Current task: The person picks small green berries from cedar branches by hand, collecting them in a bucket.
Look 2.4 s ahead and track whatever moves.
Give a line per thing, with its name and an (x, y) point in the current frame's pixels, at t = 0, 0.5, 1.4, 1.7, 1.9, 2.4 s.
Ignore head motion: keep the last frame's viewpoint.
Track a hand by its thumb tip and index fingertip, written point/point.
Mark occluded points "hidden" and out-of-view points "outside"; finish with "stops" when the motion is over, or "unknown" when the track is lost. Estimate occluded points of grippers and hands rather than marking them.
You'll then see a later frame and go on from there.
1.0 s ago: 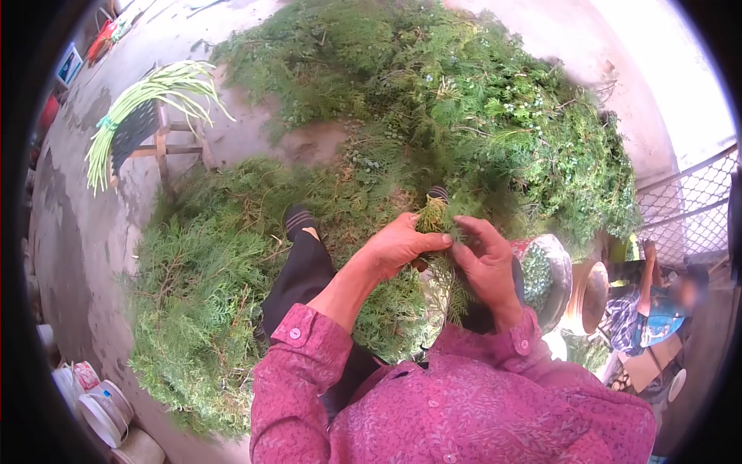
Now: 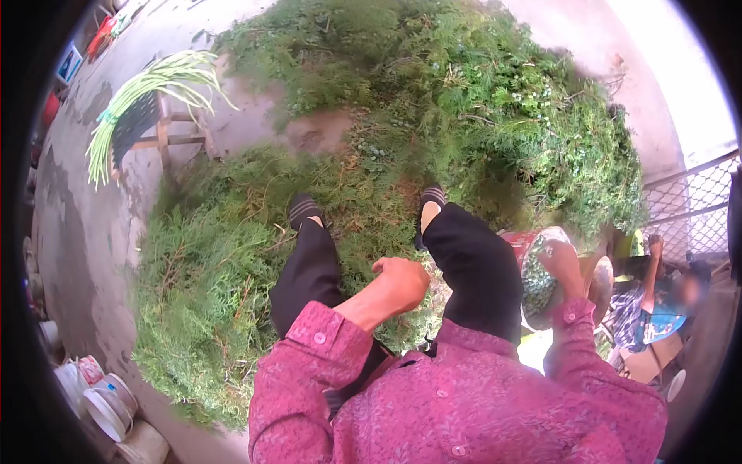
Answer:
left hand: (402, 294)/(405, 285) (420, 241)/(431, 216) (422, 208)/(424, 195) (424, 205)/(424, 192) (425, 201)/(426, 188) (428, 193)/(428, 181)
right hand: (549, 239)/(553, 239) (395, 212)/(391, 202) (393, 207)/(391, 207) (367, 189)/(365, 190) (368, 185)/(365, 183) (350, 164)/(348, 163)

